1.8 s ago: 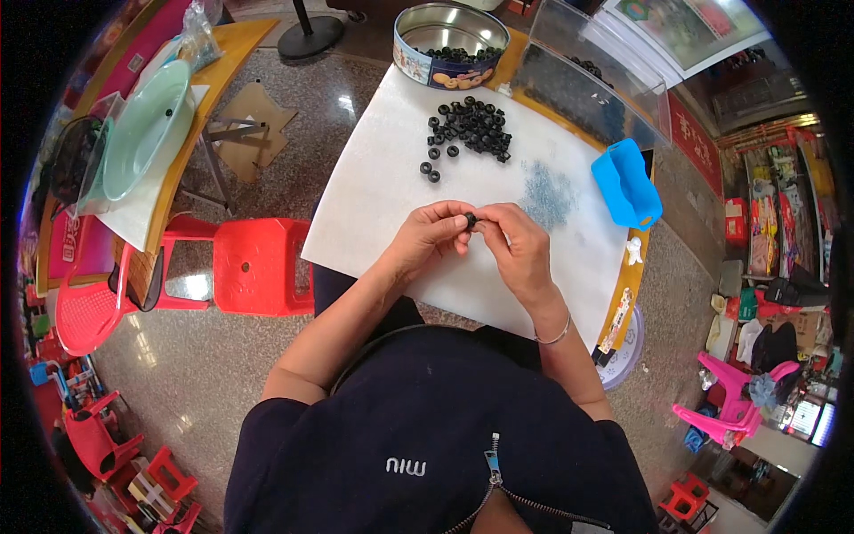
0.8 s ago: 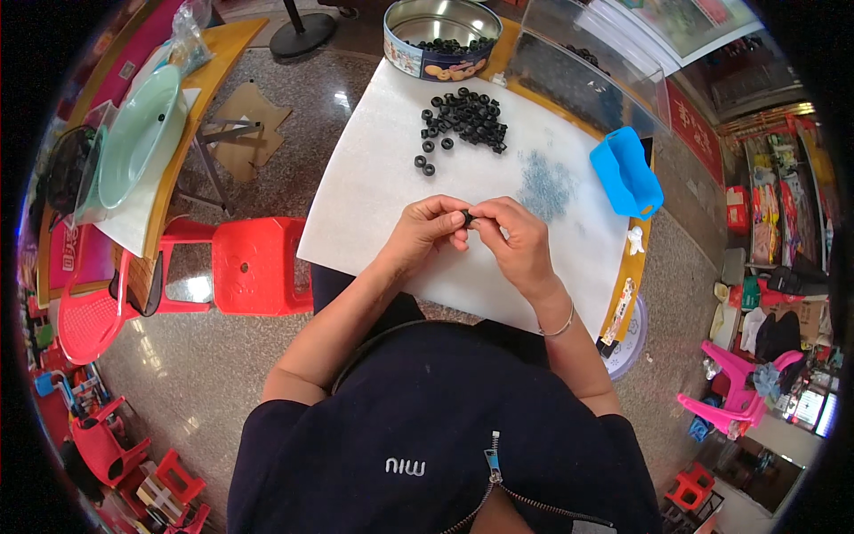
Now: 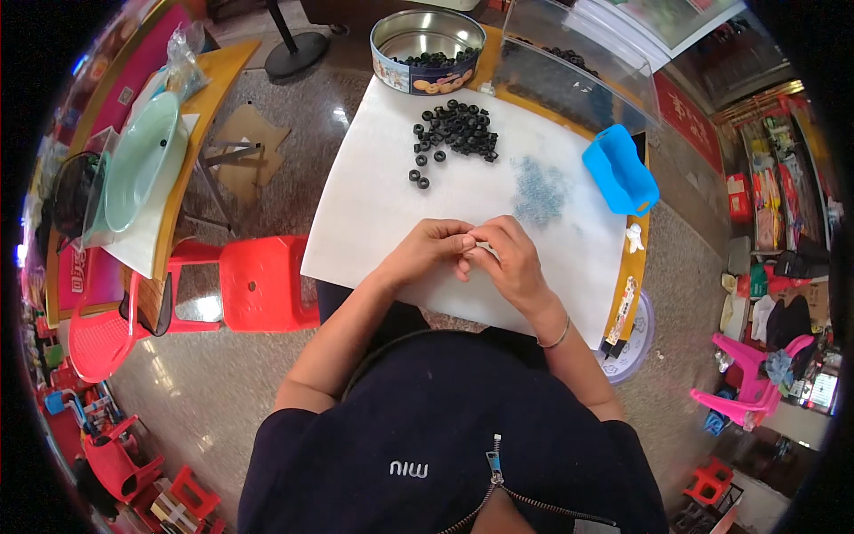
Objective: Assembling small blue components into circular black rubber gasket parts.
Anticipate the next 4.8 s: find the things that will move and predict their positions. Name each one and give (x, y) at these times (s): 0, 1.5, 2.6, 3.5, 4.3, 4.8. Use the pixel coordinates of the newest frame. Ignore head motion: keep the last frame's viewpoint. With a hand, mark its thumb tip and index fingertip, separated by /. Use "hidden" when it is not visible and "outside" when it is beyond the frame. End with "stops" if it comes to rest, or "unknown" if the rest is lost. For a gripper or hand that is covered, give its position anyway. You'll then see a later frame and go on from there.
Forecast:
black rubber ring gasket: (439, 156) (439, 156) hidden (463, 228) (506, 258) (498, 251)
left hand: (473, 237)/(483, 241) (457, 210)/(475, 216) (462, 216)/(474, 209) (460, 219)/(471, 221) (509, 246)/(513, 249) (497, 243)/(502, 242)
right hand: (476, 249)/(477, 239) (572, 71)/(577, 59) (481, 223)/(479, 210) (576, 237)/(580, 233) (525, 252)/(525, 243) (512, 254)/(508, 246)

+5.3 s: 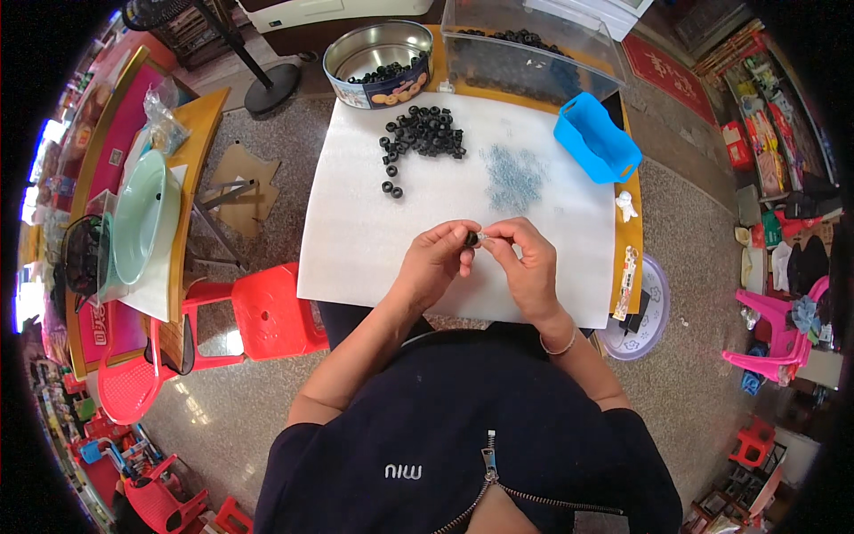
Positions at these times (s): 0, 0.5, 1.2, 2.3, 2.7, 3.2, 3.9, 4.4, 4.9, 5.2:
black rubber ring gasket: (471, 239) (470, 236) (458, 224) (467, 208) (485, 214) (476, 212) (476, 216) stops
left hand: (464, 230)/(476, 227) (464, 234)/(473, 226) (449, 220)/(463, 214) (455, 203)/(468, 195) (479, 207)/(490, 202) (469, 216)/(478, 205) (468, 218)/(476, 209) (471, 219)/(479, 211) stops
right hand: (492, 240)/(489, 233) (484, 241)/(485, 237) (415, 166)/(410, 162) (486, 182)/(486, 173) (493, 212)/(487, 205) (500, 217)/(496, 207) (491, 221)/(489, 214) stops

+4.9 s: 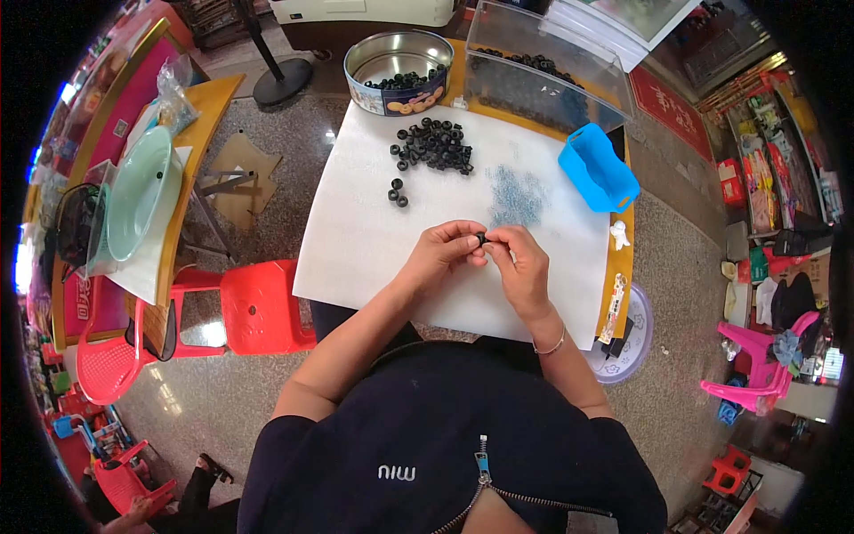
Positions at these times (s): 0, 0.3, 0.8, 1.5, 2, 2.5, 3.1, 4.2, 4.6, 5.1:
black rubber ring gasket: (480, 239) (480, 238) hidden hidden hidden hidden (528, 165) hidden hidden hidden
black rubber ring gasket: (402, 202) (402, 202) (402, 202) (402, 202) (402, 202) (402, 202) (402, 202) (405, 202) (439, 225) (448, 228)
left hand: (475, 238)/(482, 231) (474, 237)/(482, 231) (480, 237)/(490, 236) (473, 235)/(485, 237) (468, 255)/(478, 264) (479, 267)/(483, 275) (451, 213)/(470, 231) (414, 233)/(421, 247) (427, 219)/(445, 221) (442, 226)/(447, 219)
right hand: (492, 246)/(493, 237) (493, 244)/(492, 236) (493, 250)/(490, 238) (480, 251)/(476, 234) (484, 262)/(474, 248) (490, 250)/(462, 260) (527, 176)/(526, 163) (408, 209)/(411, 196) (444, 235)/(439, 216) (551, 244)/(553, 235)

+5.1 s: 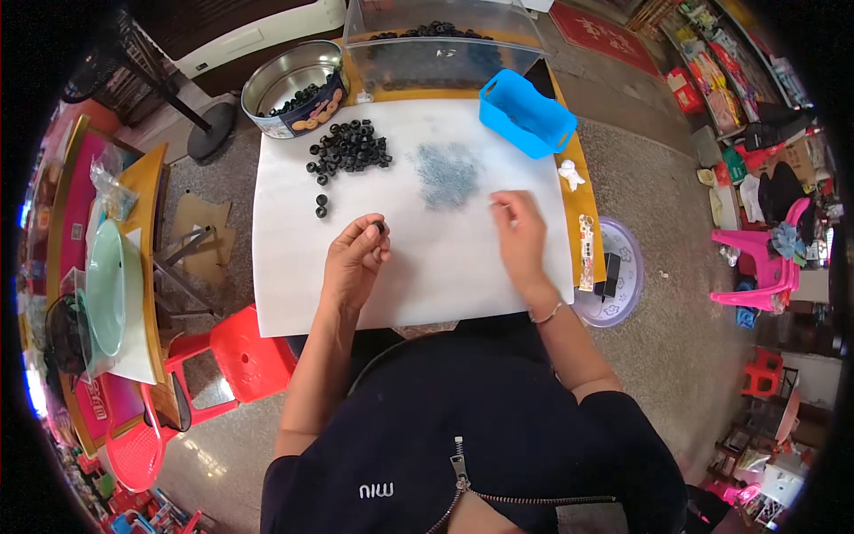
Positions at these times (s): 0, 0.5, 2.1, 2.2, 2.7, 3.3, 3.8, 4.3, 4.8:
small black plug: hidden hidden hidden (358, 167) (387, 196) (391, 218) (395, 220) (394, 221) hidden
left hand: (374, 227)/(380, 218) (384, 226)/(394, 219) (384, 223)/(394, 215) (384, 220)/(395, 214) (369, 213)/(386, 207) (373, 217)/(390, 214) (376, 217)/(390, 215) (380, 218)/(390, 216) (394, 219)/(399, 218)
right hand: (497, 207)/(495, 198) (473, 212)/(472, 207) (363, 171)/(357, 164) (363, 171)/(358, 164) (396, 197)/(390, 186) (398, 220)/(390, 212) (401, 220)/(394, 214) stops

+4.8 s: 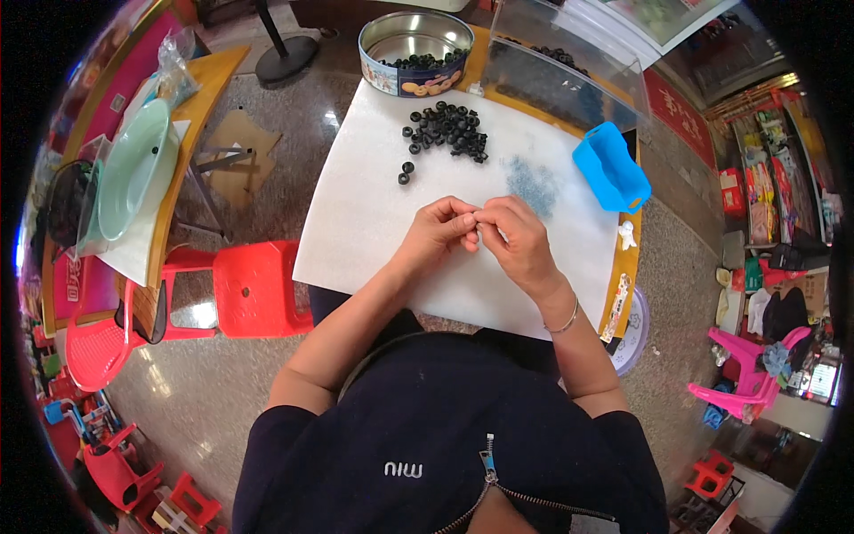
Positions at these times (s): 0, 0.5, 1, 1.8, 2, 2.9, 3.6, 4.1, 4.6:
black rubber ring gasket: (473, 219) (476, 222) (475, 225) (480, 229) (500, 198) (591, 57) hidden hidden hidden
black rubber ring gasket: (407, 167) (407, 167) (407, 167) (407, 167) (407, 167) (407, 167) (408, 168) (464, 180) (458, 212)
left hand: (472, 214)/(474, 215) (471, 214)/(476, 213) (467, 213)/(470, 218) (476, 221)/(486, 228) (472, 225)/(485, 234) (451, 193)/(469, 199) (465, 226)/(465, 243) (439, 194)/(460, 197) (447, 205)/(457, 202)
right hand: (486, 224)/(482, 217) (489, 225)/(487, 217) (488, 225)/(485, 216) (483, 240)/(490, 231) (476, 238)/(479, 221) (588, 63)/(594, 52) (422, 175)/(413, 166) (467, 191)/(464, 178) (547, 234)/(551, 224)

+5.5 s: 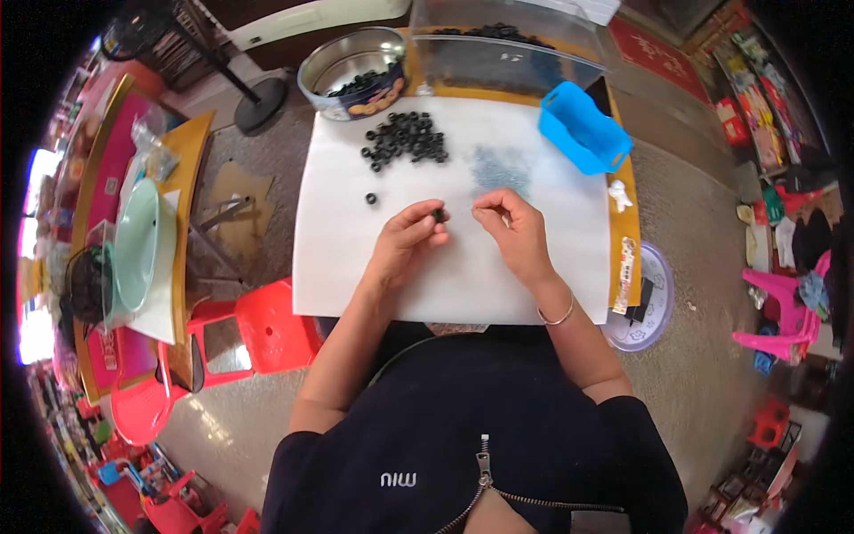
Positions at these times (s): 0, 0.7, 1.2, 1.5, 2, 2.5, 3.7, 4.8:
small black plug: hidden hidden (441, 159) (443, 161) (443, 210) (446, 211) (457, 218) (451, 217)
right hand: (479, 213)/(478, 207) (451, 220)/(446, 212) (452, 163)/(451, 158) (445, 165)/(447, 161) (450, 211)/(444, 205) (453, 211)/(448, 205) (463, 222)/(458, 215) (457, 219)/(451, 212)

